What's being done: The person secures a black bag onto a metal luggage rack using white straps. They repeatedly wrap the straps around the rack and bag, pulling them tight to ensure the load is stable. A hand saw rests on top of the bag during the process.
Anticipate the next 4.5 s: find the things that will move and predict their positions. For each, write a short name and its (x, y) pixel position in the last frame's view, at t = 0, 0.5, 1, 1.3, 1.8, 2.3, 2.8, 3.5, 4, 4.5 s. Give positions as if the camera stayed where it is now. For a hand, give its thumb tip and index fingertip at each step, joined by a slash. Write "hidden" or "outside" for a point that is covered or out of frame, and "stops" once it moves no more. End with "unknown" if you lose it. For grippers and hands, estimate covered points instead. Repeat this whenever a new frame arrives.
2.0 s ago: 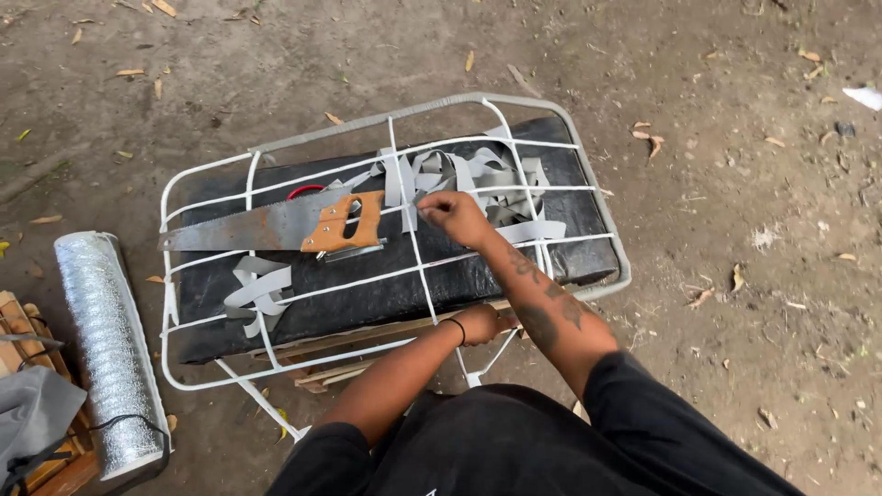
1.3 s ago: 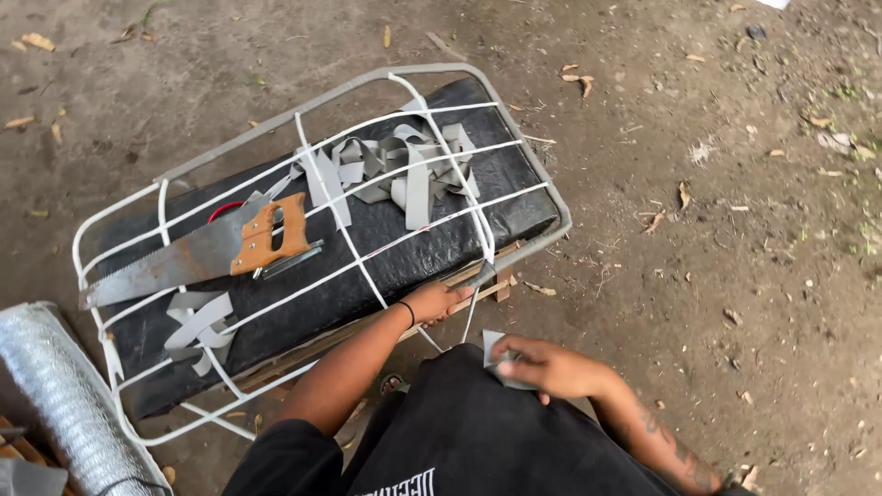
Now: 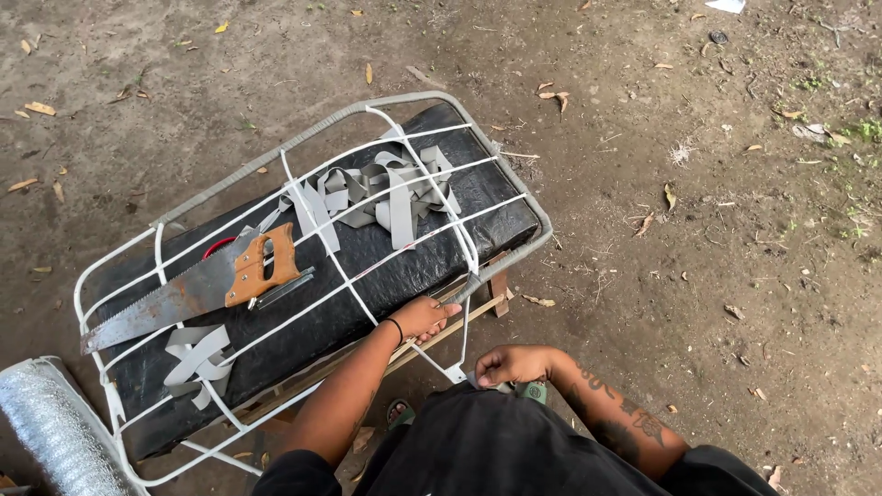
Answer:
long grey strap: (499, 387) (495, 318) (472, 308) (457, 310) (447, 314) (459, 312) (453, 307) (458, 329) (439, 307) (493, 369)
left hand: (459, 305)/(442, 325) (458, 305)/(441, 325) (459, 310)/(444, 325) (450, 311)/(440, 315) (446, 312)/(439, 303) (453, 316)/(445, 310) (451, 289)/(450, 298) (446, 296)/(444, 317) (443, 334)/(443, 326) (438, 328)/(457, 288)
right hand: (477, 382)/(477, 383) (489, 300)/(492, 299) (461, 297)/(460, 301) (452, 295)/(456, 310) (437, 295)/(455, 305) (471, 320)/(476, 334) (441, 312)/(446, 322) (446, 312)/(453, 312) (433, 305)/(434, 301) (583, 465)/(586, 467)

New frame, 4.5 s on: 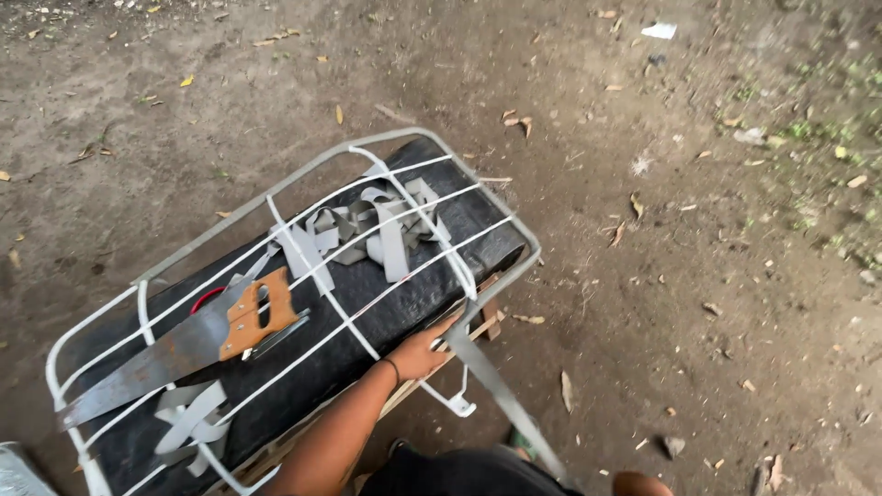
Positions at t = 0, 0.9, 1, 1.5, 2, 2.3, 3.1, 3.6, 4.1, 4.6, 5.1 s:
long grey strap: (499, 390) (463, 341) (458, 338) (451, 331) (431, 321) (487, 370) (458, 357) (450, 335) (446, 352) (462, 409) (490, 437)
left hand: (447, 352)/(461, 311) (453, 352)/(458, 319) (452, 353)/(453, 325) (451, 314)/(456, 355) (440, 316)/(443, 319) (506, 448)/(501, 449) (449, 313)/(442, 353) (445, 314)/(441, 357) (440, 313)/(441, 321) (488, 467)/(504, 476) outside
right hand: (601, 476)/(604, 478) (466, 351)/(472, 372) (456, 343)/(466, 361) (449, 326)/(452, 334) (451, 324)/(432, 357) (452, 349)/(439, 351) (447, 347)/(466, 363) (439, 333)/(441, 340) (444, 362)/(447, 369) (440, 336)/(449, 359) (444, 347)/(445, 365)

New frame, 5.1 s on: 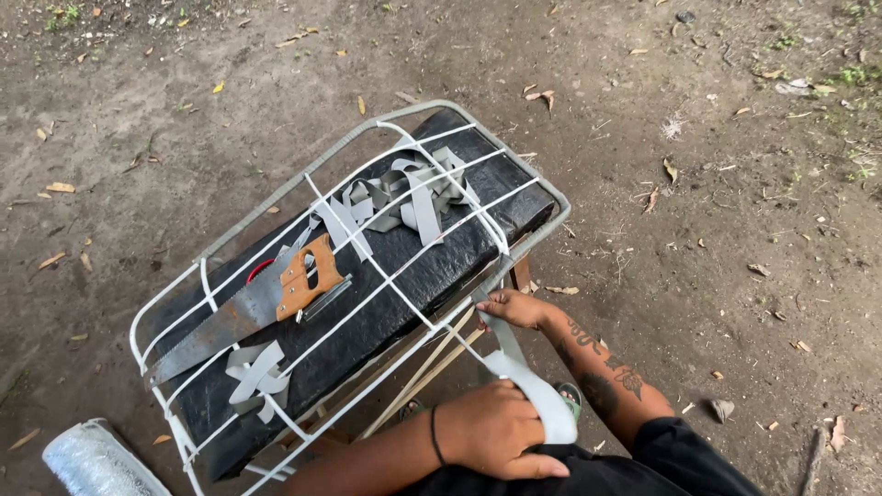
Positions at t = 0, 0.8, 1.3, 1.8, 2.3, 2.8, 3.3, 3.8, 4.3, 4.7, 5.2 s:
long grey strap: (526, 380) (489, 318) (476, 302) (460, 283) (542, 367) (475, 334) (471, 296) (447, 287) (513, 313) (469, 336) (471, 291)
left hand: (559, 472)/(527, 440) (469, 319)/(459, 308) (473, 271)/(474, 294) (473, 281)/(472, 281) (518, 364)/(510, 344) (456, 328)/(447, 318) (460, 284)/(447, 289) (445, 260)/(432, 255) (485, 342)/(484, 315) (450, 327)/(448, 310) (476, 301)/(484, 285)
right hand: (477, 305)/(479, 324) (490, 323)/(499, 342) (462, 282)/(455, 285) (468, 290)/(462, 319) (460, 291)/(469, 316) (479, 325)/(485, 346) (458, 303)/(472, 310) (469, 298)/(456, 328) (473, 319)/(471, 311) (472, 329)/(483, 348) (462, 318)/(470, 321)

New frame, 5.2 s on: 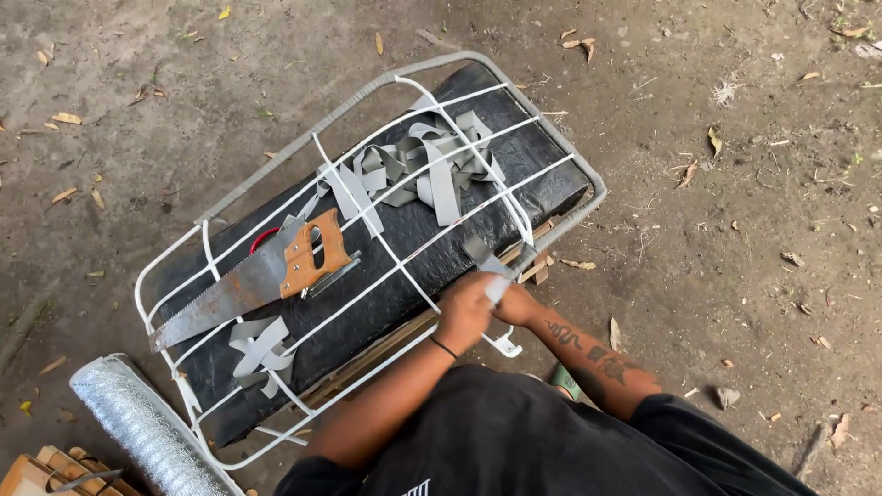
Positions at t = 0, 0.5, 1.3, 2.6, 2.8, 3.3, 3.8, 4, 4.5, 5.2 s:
long grey strap: (493, 280) (502, 337) (513, 349) (509, 304) (514, 317) (469, 290) (546, 385) (493, 334) (475, 297) (469, 314)
left hand: (501, 300)/(511, 283) (484, 271)/(482, 259) (556, 427)/(572, 428) (483, 288)/(486, 279) (479, 299)/(487, 279) (476, 327)/(479, 294) (443, 356)/(440, 327) (445, 339)/(449, 300) (442, 343)/(447, 307) (461, 285)/(451, 262)
right hand: (480, 302)/(488, 305) (458, 301)/(466, 306) (476, 292)/(464, 317) (460, 297)/(474, 306) (468, 301)/(480, 308) (478, 274)/(463, 308) (478, 313)/(473, 315) (483, 322)/(490, 330) (472, 299)/(469, 297) (482, 327)/(479, 328)

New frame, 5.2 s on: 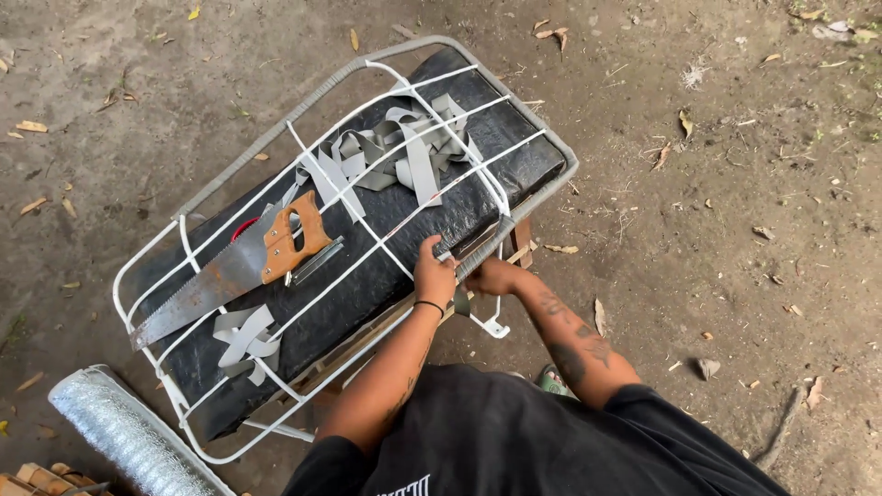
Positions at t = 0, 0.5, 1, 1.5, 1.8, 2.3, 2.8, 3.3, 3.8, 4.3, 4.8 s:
long grey strap: (456, 287) (486, 327) (468, 295) (462, 307) (454, 295) (469, 283) (478, 326) (456, 298) (429, 261) (452, 280) (451, 299)
left hand: (447, 258)/(436, 237) (497, 391)/(510, 402) (449, 291)/(453, 267) (464, 288)/(462, 264) (459, 260)/(460, 257) (470, 352)/(479, 318) (449, 301)/(444, 281) (458, 295)/(445, 282) (431, 261)/(438, 289) (447, 296)/(444, 279) (446, 300)/(452, 287)
right hand: (470, 298)/(467, 300) (451, 270)/(466, 293) (465, 304)/(476, 320) (449, 266)/(458, 271) (451, 264)/(458, 268) (452, 271)/(448, 284) (461, 297)/(476, 310) (451, 272)/(448, 274) (423, 259)/(428, 260) (455, 271)/(457, 265) (450, 281)/(454, 271)

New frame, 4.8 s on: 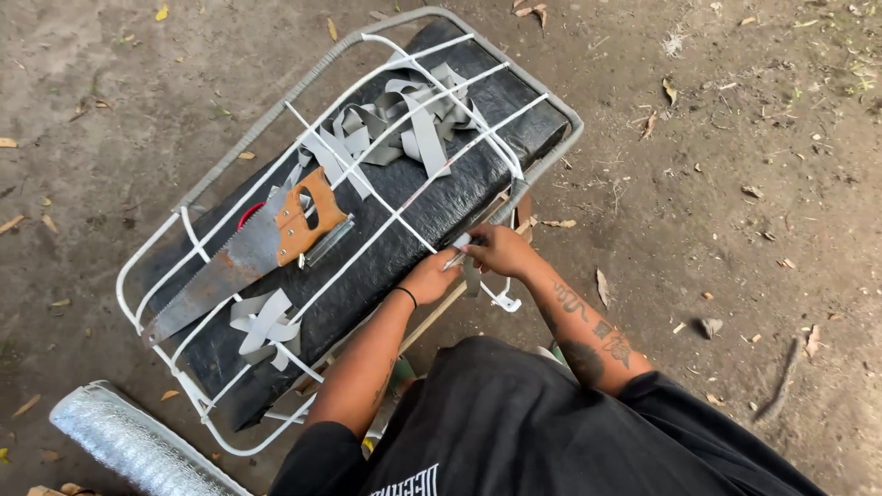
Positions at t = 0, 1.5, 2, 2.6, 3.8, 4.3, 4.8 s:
long grey strap: (467, 266) (490, 287) (452, 236) (461, 244) (477, 274) (457, 243) (451, 240)
left hand: (463, 266)/(466, 254) (464, 266)/(461, 250) (454, 237)/(463, 259) (467, 263)/(463, 254) (462, 268)/(468, 238) (464, 243)/(452, 259) (454, 243)/(453, 270)
right hand: (464, 248)/(466, 239) (467, 253)/(485, 262) (446, 236)/(452, 242) (463, 246)/(467, 238) (476, 281)/(487, 295) (455, 247)/(460, 243) (452, 243)/(465, 246)

